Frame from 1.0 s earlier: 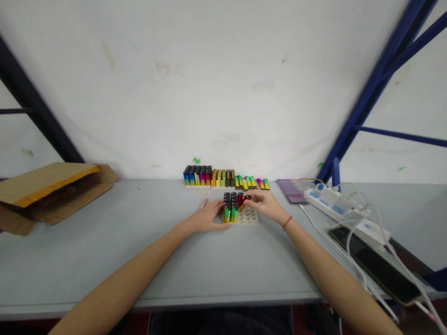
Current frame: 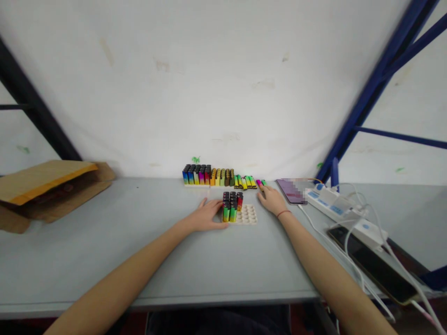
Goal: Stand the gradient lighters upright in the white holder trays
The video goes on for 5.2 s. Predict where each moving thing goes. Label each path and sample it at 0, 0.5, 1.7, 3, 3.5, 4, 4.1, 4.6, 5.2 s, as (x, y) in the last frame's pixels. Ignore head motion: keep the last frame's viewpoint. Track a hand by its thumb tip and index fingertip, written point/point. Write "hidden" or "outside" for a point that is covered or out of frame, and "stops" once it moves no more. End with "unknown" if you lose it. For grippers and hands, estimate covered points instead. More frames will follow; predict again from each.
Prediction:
green-yellow gradient lighter: (265, 183) (265, 196) (266, 191) hidden hidden (262, 194) (259, 200) (242, 207) (242, 207)
magenta-yellow gradient lighter: (260, 183) (260, 196) (252, 198) (252, 198) (252, 198) (252, 198) (252, 198) hidden hidden
right hand: (260, 193)/(260, 188) (260, 195)/(260, 193) (264, 182)/(266, 182) unknown

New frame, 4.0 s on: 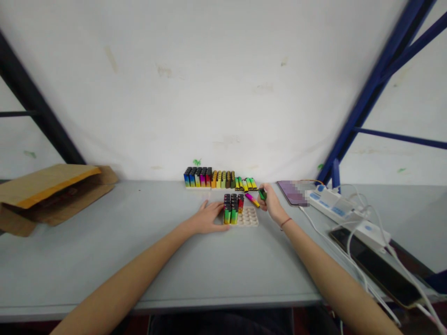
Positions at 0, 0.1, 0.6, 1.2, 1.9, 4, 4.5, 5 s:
green-yellow gradient lighter: (263, 196) (259, 202) (243, 210) stops
right hand: (263, 185)/(259, 193) (255, 189)/(254, 194) (244, 202)/(241, 202) (243, 201)/(240, 200) (253, 194)/(250, 196) unknown

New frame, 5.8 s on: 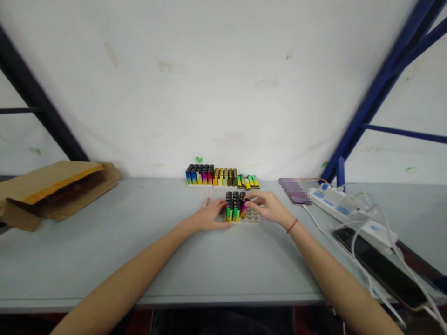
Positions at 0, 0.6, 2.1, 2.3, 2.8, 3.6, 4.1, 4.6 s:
magenta-yellow gradient lighter: hidden hidden (261, 194) (265, 194) (270, 188) (268, 199) stops
right hand: (246, 205)/(244, 203) (250, 190)/(249, 178) (258, 194)/(252, 189) (259, 193)/(262, 192) (267, 189)/(266, 186) (268, 190)/(266, 202) stops

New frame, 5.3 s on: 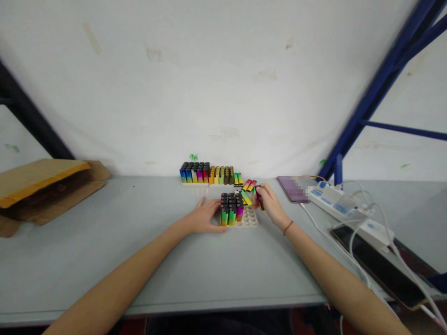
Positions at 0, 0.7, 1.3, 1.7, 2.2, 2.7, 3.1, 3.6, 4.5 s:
magenta-yellow gradient lighter: (260, 199) (242, 214) stops
green-yellow gradient lighter: (254, 195) hidden hidden (256, 192) (262, 193) (264, 198) (263, 198) (262, 199) (256, 196)
right hand: (256, 188)/(256, 195) (247, 212)/(244, 209) (248, 207)/(246, 204) (256, 198)/(254, 197) (266, 197)/(262, 195) (261, 186)/(262, 197) (261, 189)/(263, 200) (260, 191)/(261, 200) (254, 188)/(252, 193)

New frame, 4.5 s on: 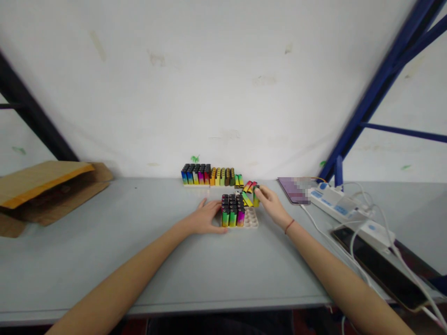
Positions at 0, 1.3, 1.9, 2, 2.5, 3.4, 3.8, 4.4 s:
green-yellow gradient lighter: (256, 197) (246, 201) stops
green-yellow gradient lighter: (247, 199) (252, 201) (260, 191) (260, 190) (263, 197) (266, 198) (265, 199) (254, 204)
right hand: (255, 190)/(253, 194) (255, 203)/(247, 202) (260, 197)/(255, 191) (258, 192)/(255, 194) (264, 188)/(262, 201) (265, 189)/(265, 200) (263, 190)/(263, 200) (252, 195)/(253, 200)

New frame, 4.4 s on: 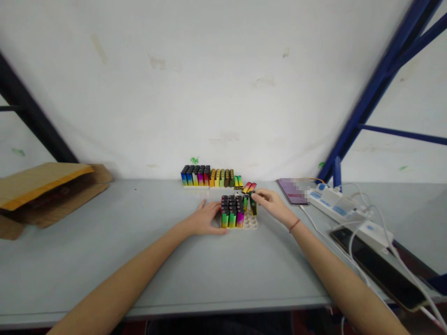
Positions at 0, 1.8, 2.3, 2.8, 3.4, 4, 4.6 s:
green-yellow gradient lighter: (254, 205) (242, 200) stops
silver-yellow gradient lighter: hidden (261, 203) (259, 200) (262, 201) (263, 200) (253, 202) (244, 205)
left hand: (227, 233)/(227, 205) (223, 225)/(220, 204) unknown
right hand: (252, 196)/(252, 201) (265, 208)/(261, 205) (257, 191)/(259, 205) (263, 192)/(263, 202) (265, 192)/(264, 201) (253, 192)/(250, 194) (246, 202)/(242, 198)

